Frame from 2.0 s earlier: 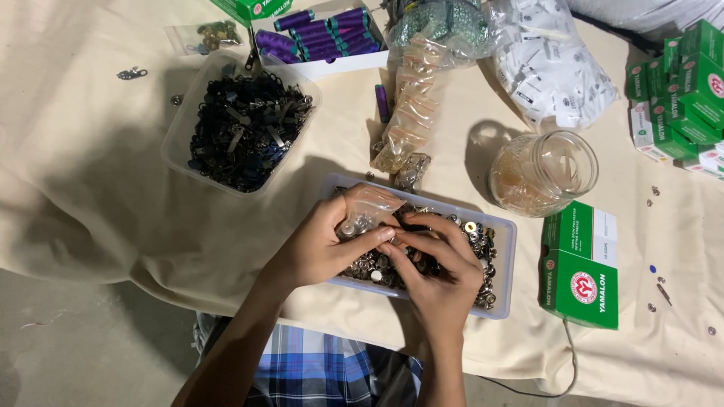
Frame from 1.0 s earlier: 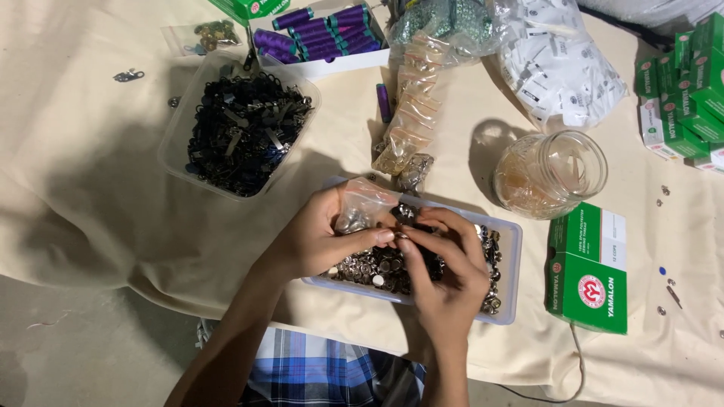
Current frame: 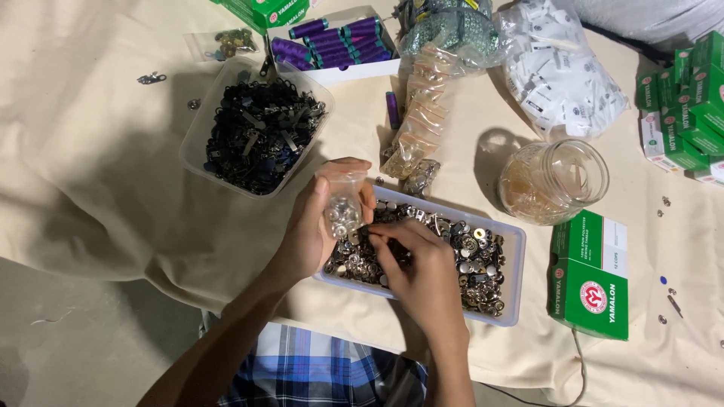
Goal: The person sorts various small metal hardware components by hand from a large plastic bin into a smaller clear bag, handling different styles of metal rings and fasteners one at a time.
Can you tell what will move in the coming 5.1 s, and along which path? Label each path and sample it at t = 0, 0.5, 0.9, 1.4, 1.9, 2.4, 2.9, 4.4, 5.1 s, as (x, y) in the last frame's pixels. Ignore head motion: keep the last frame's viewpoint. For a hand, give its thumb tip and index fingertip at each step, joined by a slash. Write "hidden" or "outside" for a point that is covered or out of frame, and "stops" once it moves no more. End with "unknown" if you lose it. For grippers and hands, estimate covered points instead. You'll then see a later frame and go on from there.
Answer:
small clear zip bag of metal rings: (344, 207) (345, 206) (384, 223) (344, 212) (353, 211) (367, 201) (370, 222) (315, 207) (314, 218)
left hand: (318, 179)/(367, 169) (340, 185)/(366, 173) (405, 234)/(419, 208) (323, 185)/(362, 177) (334, 192)/(374, 172) (381, 221)/(382, 173) (396, 251)/(395, 199) (283, 190)/(330, 151) (292, 191)/(331, 174)
right hand: (374, 239)/(369, 230) (360, 232)/(365, 222) (422, 230)/(427, 225) (366, 232)/(369, 215) (373, 228)/(373, 217) (401, 214)/(392, 208) (420, 232)/(405, 219) (365, 240)/(359, 233) (351, 224)/(347, 213)

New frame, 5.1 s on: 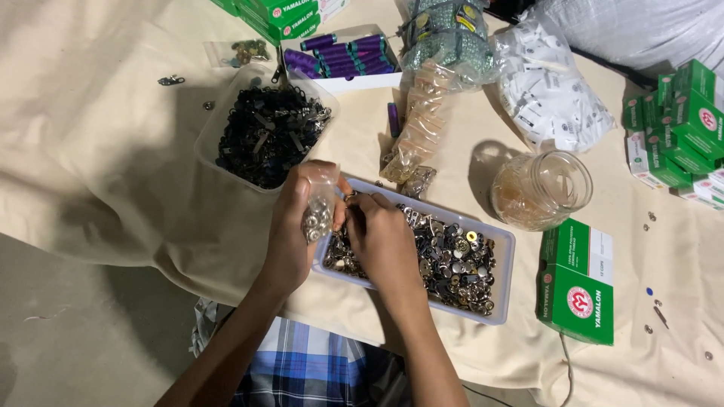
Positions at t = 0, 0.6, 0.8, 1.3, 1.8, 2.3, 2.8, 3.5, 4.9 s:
small clear zip bag of metal rings: (319, 208) (387, 213) (387, 214) (393, 224) (350, 202) (350, 200) (351, 200) (356, 201) (369, 199)
small silver ring: (351, 198) (411, 227) (431, 225) (415, 222) hidden hidden hidden hidden hidden
left hand: (301, 181)/(336, 169) (396, 220)/(411, 192) (399, 225)/(416, 195) (404, 236)/(421, 205) (340, 182)/(371, 158) (336, 179)/(365, 163) (336, 175)/(364, 162) (344, 178)/(371, 164) (396, 215)/(391, 161)
right hand: (352, 220)/(348, 210) (419, 231)/(418, 220) (435, 231)/(436, 222) (420, 236)/(421, 219) (367, 225)/(364, 213) (365, 224)/(364, 211) (378, 220)/(377, 206) (359, 227)/(363, 213) (392, 221)/(396, 206)

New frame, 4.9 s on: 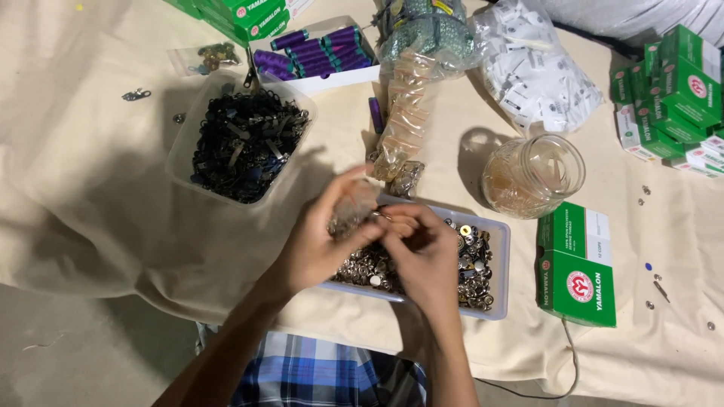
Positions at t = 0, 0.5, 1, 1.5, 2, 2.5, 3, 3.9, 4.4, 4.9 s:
small clear zip bag of metal rings: (353, 207) (364, 221) (359, 237) (354, 234) (359, 238) (362, 239) (364, 227) (374, 241) (350, 214) (340, 213)
small silver snap ring: (381, 216) (394, 224) (394, 228) (393, 228) (396, 225) (388, 230) (402, 223) hidden hidden hidden
left hand: (383, 223)/(374, 165) (386, 236)/(394, 194) (390, 239)/(399, 215) (392, 242)/(390, 227) (384, 238)/(395, 223) (378, 240)/(388, 227) (387, 233)/(395, 197) (395, 257)/(401, 230) (372, 218)/(364, 193) (339, 202)/(354, 178)
right hand: (381, 225)/(384, 209) (394, 230)/(390, 220) (392, 231)/(385, 222) (396, 234)/(386, 226) (397, 232)/(388, 225) (385, 235)/(385, 228) (408, 227)/(402, 223) (405, 247)/(398, 245) (387, 248)/(388, 237) (351, 243)/(354, 224)

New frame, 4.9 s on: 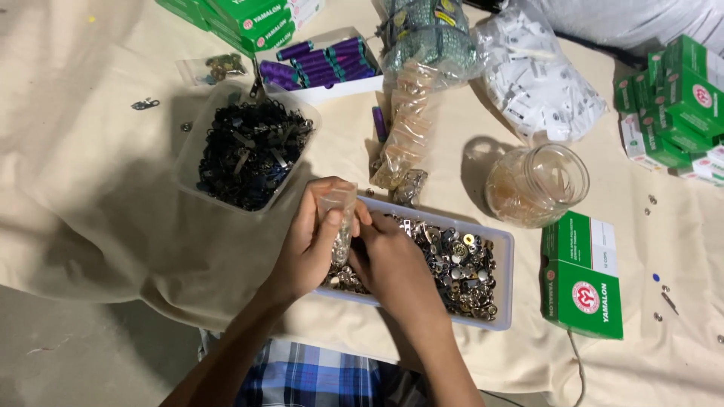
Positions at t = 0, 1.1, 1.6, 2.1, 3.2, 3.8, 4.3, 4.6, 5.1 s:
small clear zip bag of metal rings: (338, 222) (383, 228) (377, 223) (380, 226) (373, 221) (369, 220) (371, 220) (374, 222) (382, 268)
handful of mixed metal fasteners: hidden hidden hidden hidden hidden (421, 255) (429, 248) (442, 249) (423, 254)
left hand: (338, 210)/(353, 187) (391, 238)/(383, 221) (383, 232)/(383, 209) (386, 237)/(384, 219) (377, 229)/(379, 210) (370, 227)/(378, 212) (368, 231)/(376, 219) (375, 233)/(380, 213) (400, 280)/(397, 255)
right hand: (350, 251)/(353, 232) (405, 283)/(419, 268) (396, 267)/(396, 248) (426, 268)/(437, 271) (369, 263)/(405, 234) (399, 254)/(402, 239) (436, 270)/(420, 227) (432, 265)/(429, 229) (412, 267)/(401, 243)

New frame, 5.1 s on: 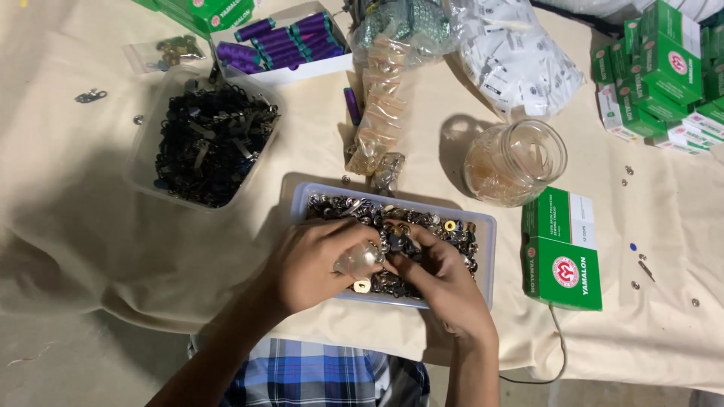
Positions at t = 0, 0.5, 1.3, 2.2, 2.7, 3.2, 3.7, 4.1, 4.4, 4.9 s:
small clear zip bag of metal rings: (359, 259) (350, 250) (351, 248) (351, 246) (355, 255) stops
left hand: (377, 270)/(373, 244) (356, 250)/(368, 237) (362, 245)/(365, 237) (371, 246)/(363, 238) (356, 261)/(367, 248) (381, 272)/(369, 245) (376, 267)/(371, 242) (372, 266)/(369, 241) (373, 263)/(370, 240) (376, 274)/(377, 233)
right hand: (389, 256)/(377, 231) (398, 245)/(394, 226) (387, 254)/(388, 242) (382, 277)/(390, 266) (429, 264)/(418, 248) (410, 271)/(400, 251) (398, 287)/(393, 275) (403, 285)/(401, 271) (391, 289)/(385, 279) (383, 288)/(375, 276)

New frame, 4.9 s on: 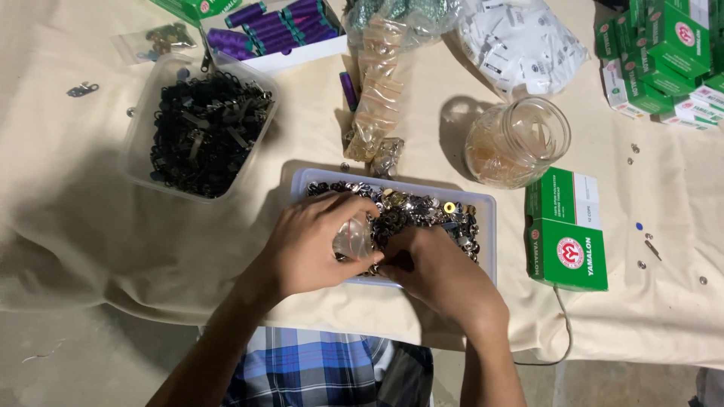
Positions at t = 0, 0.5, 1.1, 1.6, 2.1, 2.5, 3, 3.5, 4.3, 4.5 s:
left hand: (376, 260)/(376, 218) (380, 263)/(371, 228) (354, 254)/(372, 216) (364, 247)/(363, 214) (381, 245)/(361, 212) (384, 253)/(364, 219) stops
right hand: (383, 274)/(375, 263) (386, 247)/(389, 250) (364, 257)/(361, 237) (388, 247)/(397, 225) (406, 248)/(410, 229) (418, 234)/(414, 228) (427, 227)/(424, 223) (429, 234)/(423, 223) (395, 244)/(393, 235) (397, 241)/(396, 233)

